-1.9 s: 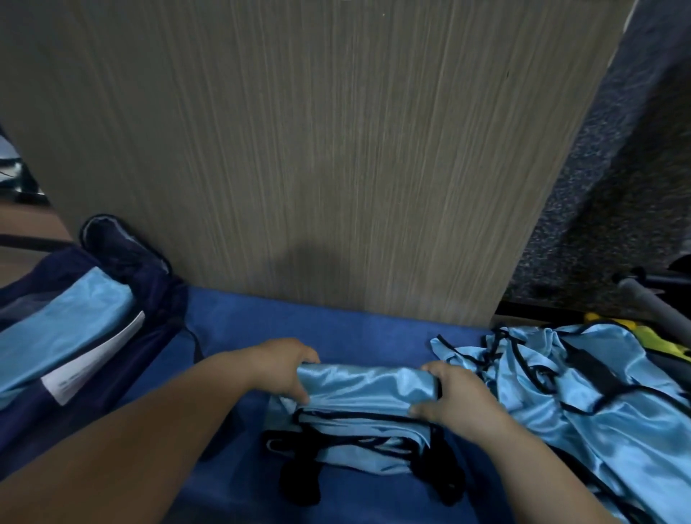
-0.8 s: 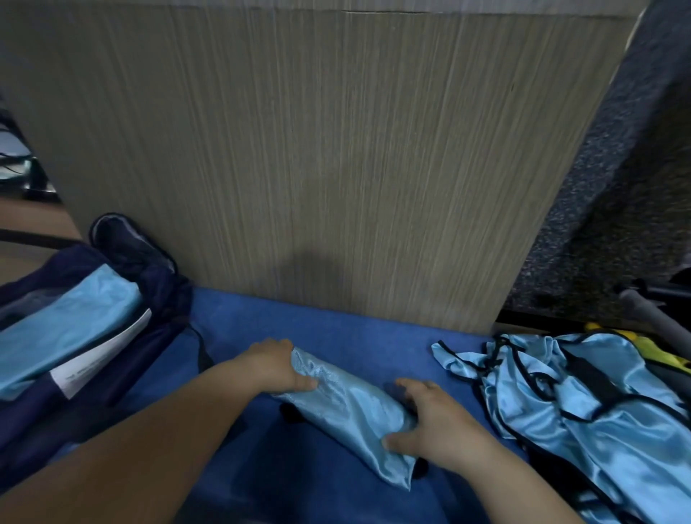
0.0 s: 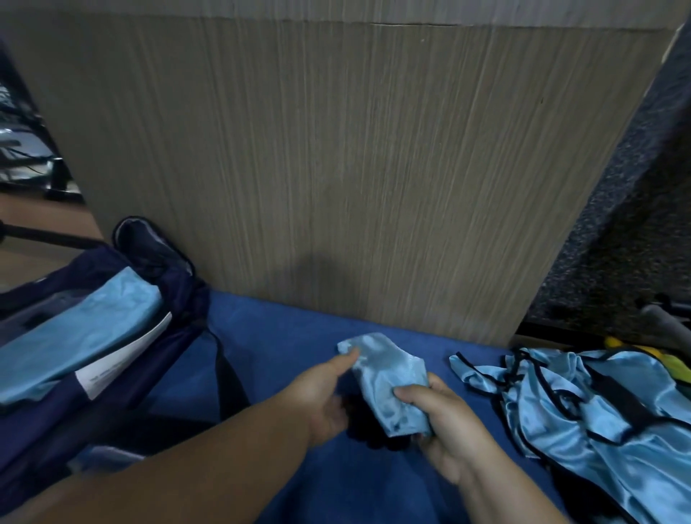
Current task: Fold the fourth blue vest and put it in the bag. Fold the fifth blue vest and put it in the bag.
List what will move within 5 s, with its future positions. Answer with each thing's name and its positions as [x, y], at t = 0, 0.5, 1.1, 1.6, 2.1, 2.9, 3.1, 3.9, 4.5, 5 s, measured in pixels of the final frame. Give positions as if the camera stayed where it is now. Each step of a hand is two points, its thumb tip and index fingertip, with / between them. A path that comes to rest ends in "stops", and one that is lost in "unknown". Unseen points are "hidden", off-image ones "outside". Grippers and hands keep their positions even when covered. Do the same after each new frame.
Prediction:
light blue satin vest with black trim: [387, 384] [327, 400] [104, 302] [86, 278] [81, 283] [79, 319] stops
light blue satin vest with black trim: [615, 443] [615, 443] [615, 443] [615, 443] [615, 443] [615, 443] [615, 443] outside [645, 444] outside
left hand: [365, 353]/[373, 375] [341, 390]/[344, 380] [77, 306]/[81, 300] [82, 292]/[106, 270] [111, 313]/[130, 290] [235, 375]/[232, 317] [330, 398]/[324, 354] [468, 441]/[445, 400] [476, 430]/[450, 395] [520, 376]/[527, 392]
right hand: [390, 397]/[388, 378] [366, 343]/[343, 369] [158, 287]/[173, 279] [122, 295]/[148, 276] [146, 254]/[149, 277] [290, 364]/[299, 349] [384, 399]/[385, 381] [566, 421]/[554, 415] [604, 407]/[681, 384] [516, 397]/[517, 395]

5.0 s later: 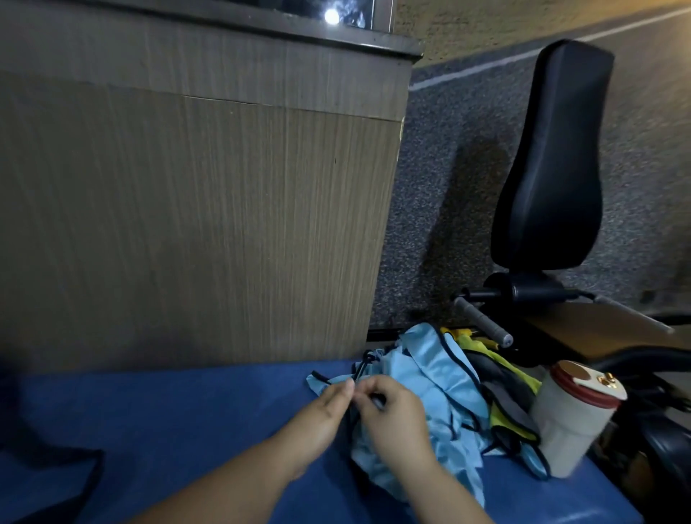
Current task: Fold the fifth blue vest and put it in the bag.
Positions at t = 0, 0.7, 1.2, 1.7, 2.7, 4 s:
light blue satin vest with black trim: [432, 432] [332, 444] [257, 474] [244, 468] [253, 456] [234, 480]
left hand: [354, 378]/[365, 390] [281, 380]/[279, 371] [225, 406]/[194, 371] [192, 437]/[199, 429] [208, 430]/[206, 435] [291, 385]/[304, 391]
right hand: [354, 397]/[350, 396] [356, 416]/[369, 368] [314, 457]/[312, 422] [350, 421]/[345, 416] [380, 399]/[379, 396] [294, 443]/[288, 400]

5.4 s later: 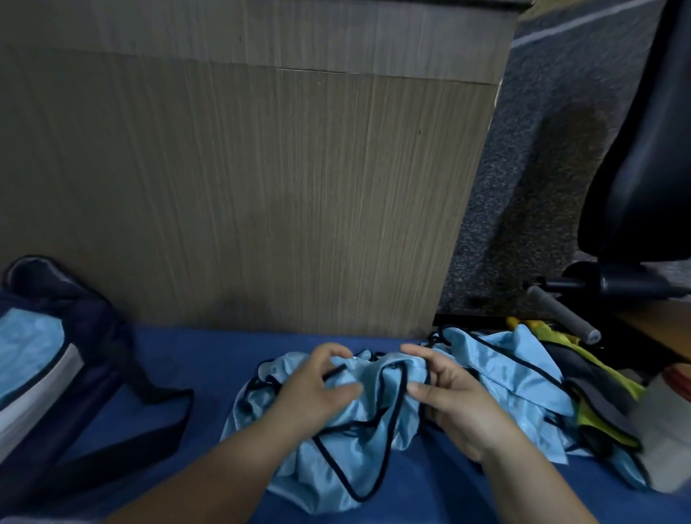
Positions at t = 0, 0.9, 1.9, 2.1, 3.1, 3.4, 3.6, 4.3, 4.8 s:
light blue satin vest with black trim: [345, 432] [352, 438] [347, 434] [351, 433] [334, 446] [308, 421] [300, 412] [299, 356] [244, 211]
left hand: [363, 383]/[354, 356] [356, 402]/[365, 361] [361, 368]/[355, 357] [355, 367]/[351, 355] [348, 354]/[352, 360] [317, 286]/[318, 306] [315, 277]/[309, 257] [138, 87]/[145, 99] outside
right hand: [407, 396]/[396, 350] [396, 377]/[393, 353] [407, 371]/[424, 383] [438, 365]/[447, 363] [368, 389]/[375, 395] [358, 328]/[363, 345] [332, 263]/[342, 279] [447, 109]/[441, 63] outside

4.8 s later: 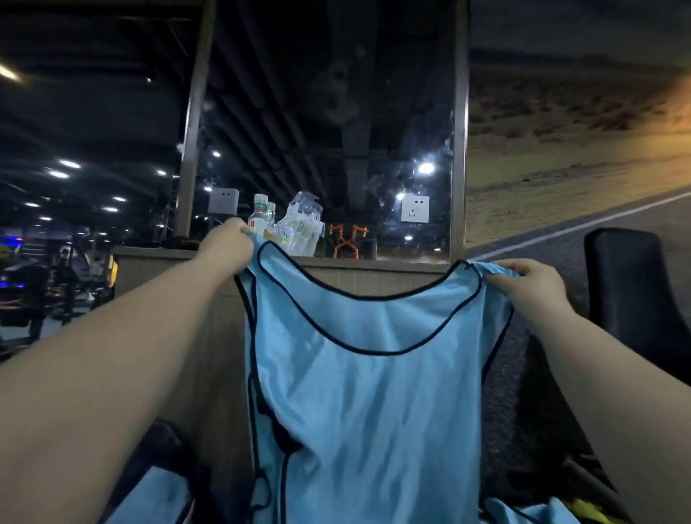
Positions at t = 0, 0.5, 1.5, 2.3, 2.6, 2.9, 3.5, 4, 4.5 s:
light blue satin vest with black trim: [367, 405] [379, 413] [380, 429] [371, 433] [363, 436] [353, 434] [380, 428] [379, 429] [367, 445]
left hand: [236, 236]/[248, 233] [293, 294]/[276, 248] [283, 276]/[286, 286] [254, 272]/[271, 277] [250, 278]/[265, 281] [263, 300]/[266, 290] [253, 282]/[256, 281] [250, 278]/[263, 286] [263, 284]/[254, 293]
right hand: [484, 274]/[487, 265] [496, 255]/[500, 255] [465, 277]/[481, 284] [455, 299]/[471, 298] [441, 304]/[456, 306] [446, 297]/[455, 303] [465, 294]/[475, 296] [456, 306]/[491, 303] [438, 320]/[475, 323]

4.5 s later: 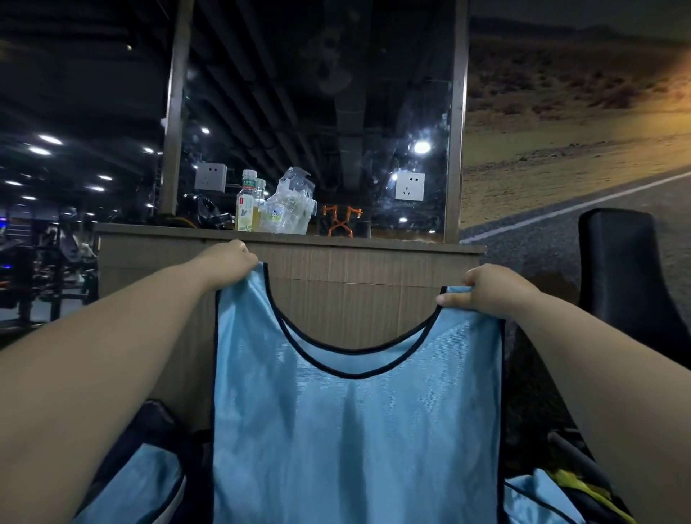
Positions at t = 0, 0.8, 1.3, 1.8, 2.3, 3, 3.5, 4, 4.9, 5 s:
light blue satin vest with black trim: [356, 421] [369, 428] [354, 415] [355, 422] [340, 424] [394, 409] [388, 414] [410, 413] [408, 425] [402, 435]
left hand: [251, 261]/[240, 270] [325, 258]/[317, 264] [369, 278]/[369, 283] [348, 309]/[365, 280] [340, 296]/[345, 269] [357, 377]/[367, 359] [370, 357]/[359, 347] [389, 353]/[360, 320] [350, 434]/[360, 414] [343, 435]/[353, 409]
right hand: [431, 298]/[468, 300] [414, 269]/[428, 274] [365, 277]/[365, 259] [356, 311]/[339, 270] [334, 307]/[358, 298] [375, 262]/[398, 265] [397, 270]/[424, 276] [366, 267]/[392, 272] [450, 255]/[471, 251] [476, 264]/[494, 259]

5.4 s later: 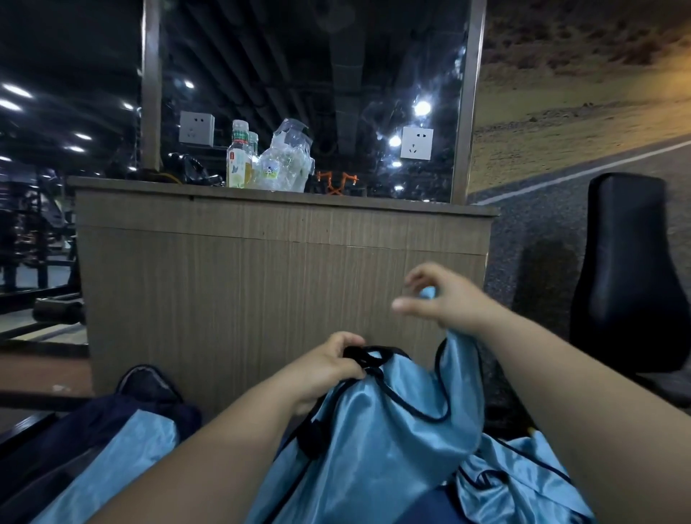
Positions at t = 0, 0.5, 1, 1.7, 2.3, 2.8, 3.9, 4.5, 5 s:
light blue satin vest with black trim: [383, 438] [367, 450] [361, 445] [353, 432] [338, 522] outside outside outside [366, 514]
left hand: [363, 375]/[366, 345] [378, 382]/[369, 342] [328, 425]/[342, 402] [276, 441]/[301, 420] [264, 450]/[272, 426] [361, 505]/[352, 503] [365, 482]/[366, 484] [399, 493]/[407, 478] outside/[461, 514]
right hand: [390, 306]/[402, 285] [372, 394]/[366, 364] [400, 366]/[412, 365] [420, 376]/[432, 378] [408, 467]/[424, 471] [457, 499]/[467, 483] outside/[543, 520] [512, 476]/[518, 481] [470, 496]/[488, 489]

